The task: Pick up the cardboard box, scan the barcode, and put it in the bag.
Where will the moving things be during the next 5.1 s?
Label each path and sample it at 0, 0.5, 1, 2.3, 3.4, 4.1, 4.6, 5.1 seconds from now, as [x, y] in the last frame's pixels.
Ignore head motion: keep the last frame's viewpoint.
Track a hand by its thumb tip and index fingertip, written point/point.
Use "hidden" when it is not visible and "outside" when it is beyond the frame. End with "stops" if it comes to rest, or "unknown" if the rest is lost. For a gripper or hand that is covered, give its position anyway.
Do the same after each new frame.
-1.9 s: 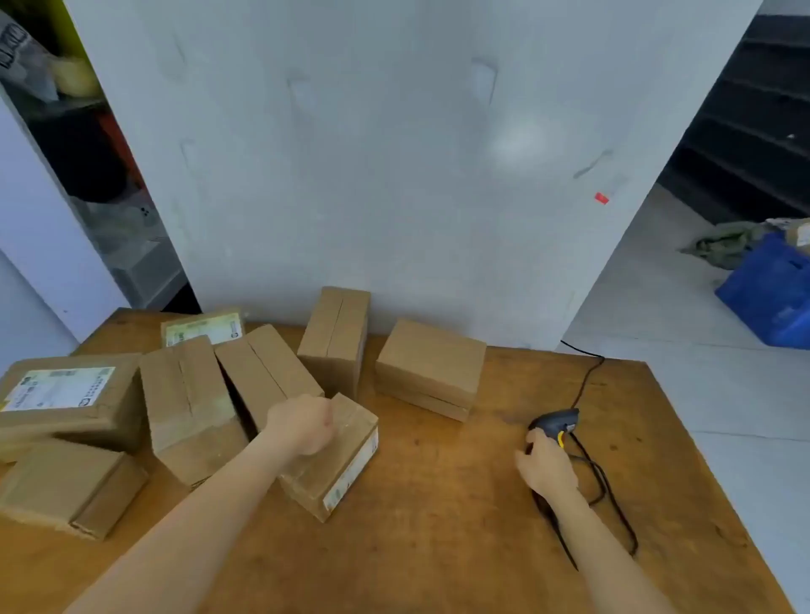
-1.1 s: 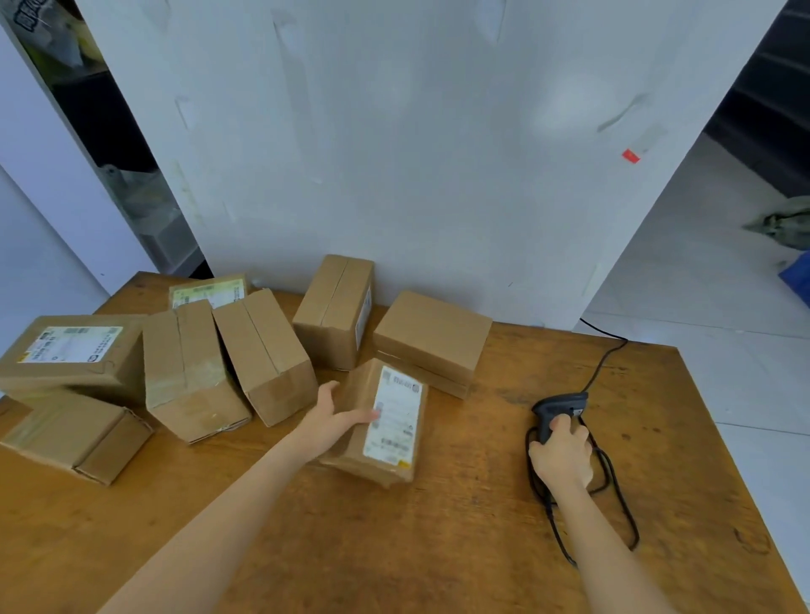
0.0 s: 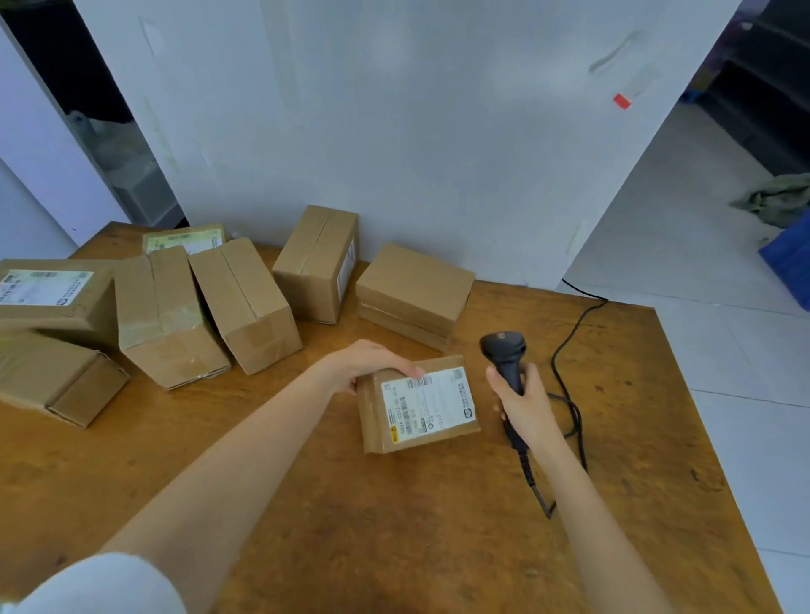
small cardboard box with white label: [419, 405] [438, 438] [431, 436] [414, 394] [333, 407] outside outside outside
black corded barcode scanner: [508, 373] [519, 431] [501, 462] [448, 486] [503, 457] stops
left hand: [424, 373]/[404, 369] [424, 382]/[420, 335] [440, 344]/[418, 373] [430, 355]/[414, 335] [309, 361]/[307, 375] outside outside outside
right hand: [488, 367]/[499, 370] [513, 403]/[534, 413] [499, 431]/[520, 455] [426, 526]/[439, 491] [408, 447]/[416, 420] outside outside outside

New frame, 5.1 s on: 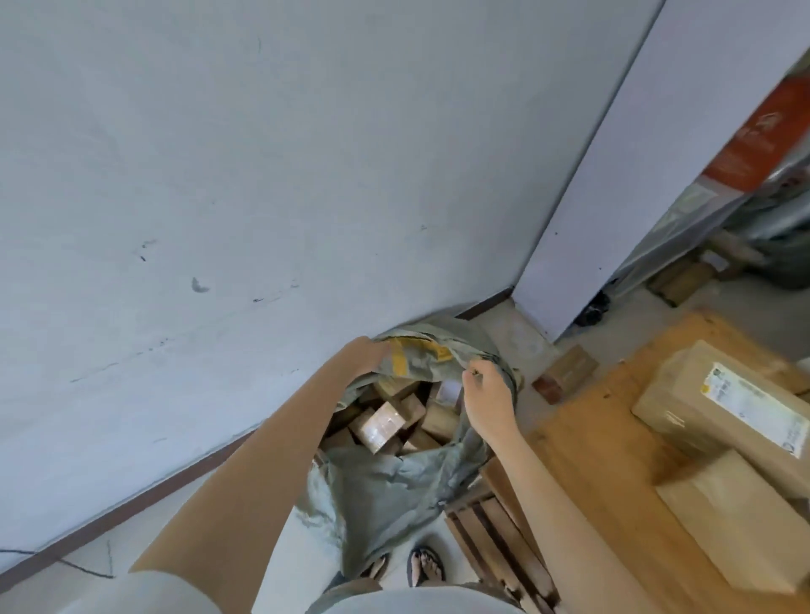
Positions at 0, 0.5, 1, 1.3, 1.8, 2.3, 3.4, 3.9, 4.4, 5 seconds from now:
small cardboard box with yellow-taped label: [740, 522] [740, 522] [740, 522] [752, 530] outside outside outside outside outside outside
left hand: [387, 344]/[376, 356] [561, 380]/[550, 380] [725, 498]/[703, 437] [720, 537]/[734, 452] outside outside outside outside outside outside
right hand: [468, 369]/[470, 361] [632, 466]/[644, 459] [785, 598]/[808, 585] [780, 595]/outside outside outside outside unknown

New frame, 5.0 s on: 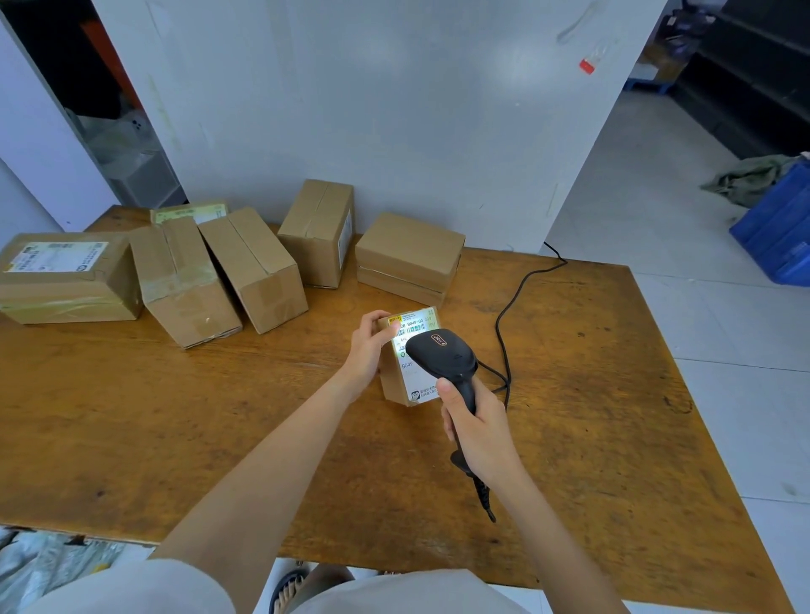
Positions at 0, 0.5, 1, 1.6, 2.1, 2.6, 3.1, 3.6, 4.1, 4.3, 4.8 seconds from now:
small cardboard box with yellow-taped label: [408, 358] [407, 357] [409, 357] [412, 350] [411, 353] [402, 354] [327, 358] outside outside outside outside
black corded barcode scanner: [448, 368] [451, 373] [455, 375] [460, 380] [464, 389] [478, 389] [475, 419] [466, 413] stops
left hand: [396, 324]/[389, 314] [394, 321]/[388, 313] [391, 323]/[390, 317] [399, 319]/[394, 317] [394, 320]/[395, 317] [372, 319]/[374, 316] [280, 336]/[290, 340] outside outside outside outside
right hand: [438, 382]/[438, 396] [440, 391]/[440, 397] [444, 401]/[442, 396] [448, 407]/[447, 399] [456, 423]/[455, 418] [458, 409]/[476, 405] [423, 417]/[447, 390] [5, 483]/[51, 426] outside outside outside

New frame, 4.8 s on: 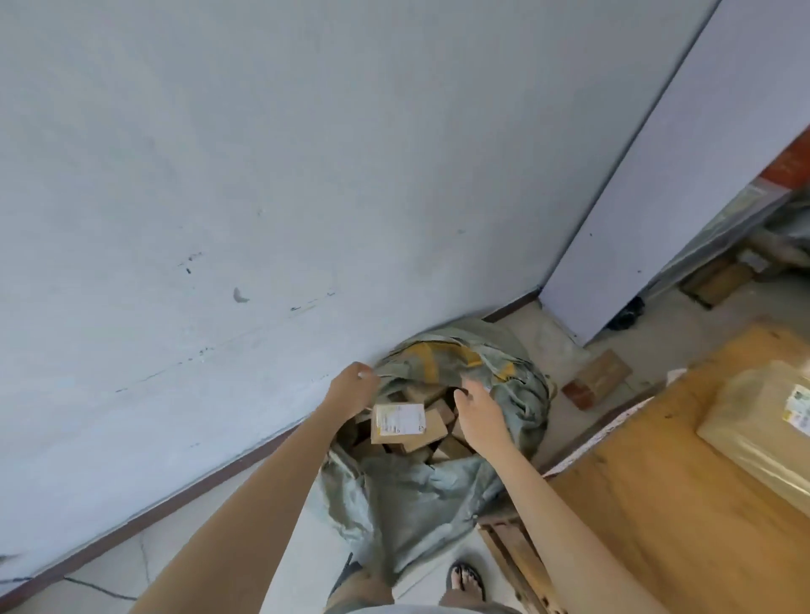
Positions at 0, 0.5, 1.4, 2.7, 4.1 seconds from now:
left hand: [374, 375]/[371, 373] [536, 361]/[534, 371] outside outside outside
right hand: [458, 389]/[462, 382] [604, 434]/[588, 461] outside outside outside

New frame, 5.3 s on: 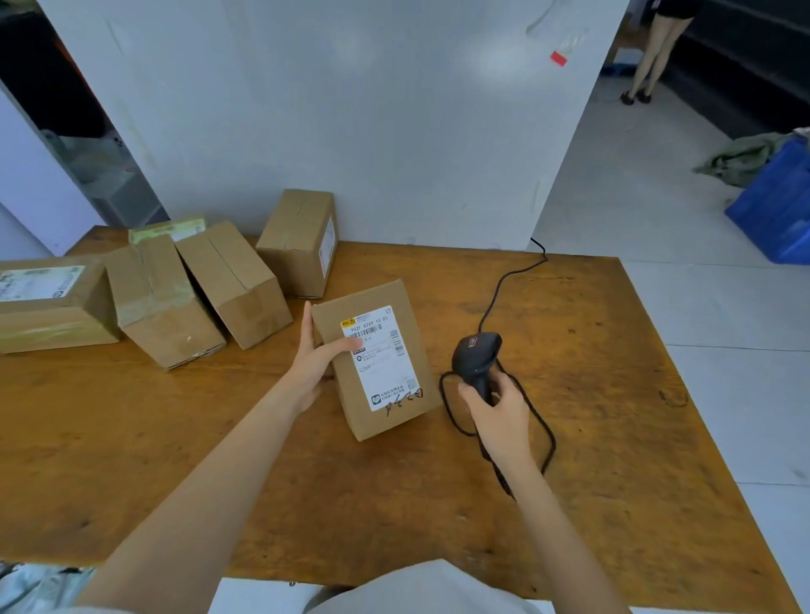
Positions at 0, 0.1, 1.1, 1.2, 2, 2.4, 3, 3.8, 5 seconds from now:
wide cardboard box with handwriting beside label: [377, 360] [382, 358] [373, 353] [372, 353] [359, 345] [368, 331] outside outside hidden
black corded barcode scanner: [477, 367] [461, 361] [407, 375] [406, 376] [474, 407] [478, 414] stops
left hand: [367, 346]/[322, 303] [365, 337]/[324, 299] [350, 312]/[326, 301] [349, 313]/[326, 302] [312, 317]/[294, 323] [330, 333]/[304, 343] outside/[5, 498] outside outside
right hand: [459, 383]/[471, 375] [443, 375]/[448, 378] [397, 398]/[396, 381] [394, 400]/[396, 383] [446, 410]/[480, 381] [412, 367]/[441, 340] [116, 429]/[145, 384] outside outside

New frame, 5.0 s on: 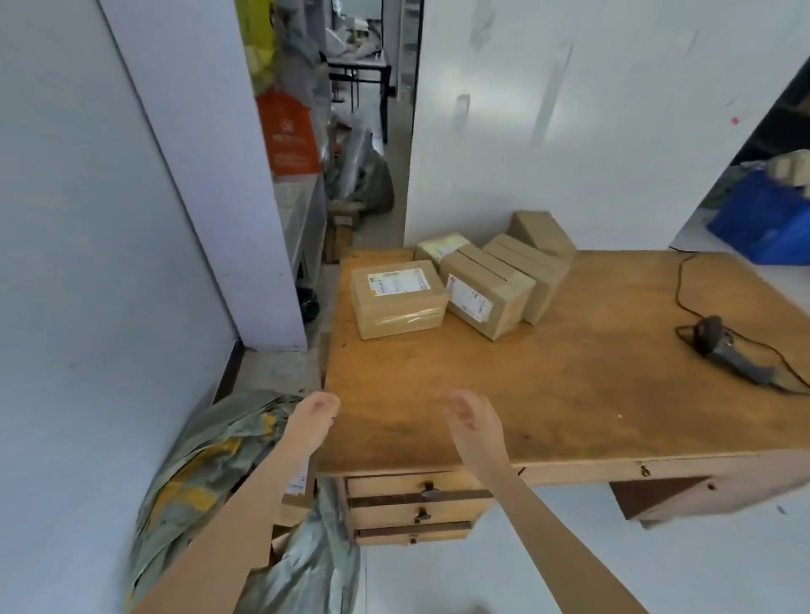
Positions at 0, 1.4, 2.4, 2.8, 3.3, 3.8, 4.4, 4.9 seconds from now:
tall cardboard box with handwriting on back: [544, 235] [556, 239] [639, 305] [651, 325] [650, 343] [648, 333] [674, 351] [652, 303]
left hand: [336, 403]/[341, 406] [567, 251]/[557, 229] [640, 297]/[640, 298] [615, 327]/[616, 351] [665, 308]/[663, 327] [692, 328]/[622, 318] [713, 314]/[677, 298] [667, 279]/[633, 296]
right hand: [446, 409]/[441, 394] [584, 248]/[583, 235] [713, 309]/[683, 284] [719, 333]/[696, 282] [692, 330]/[694, 284] [701, 311]/[682, 304] [726, 315]/[684, 303] [716, 288]/[689, 303]

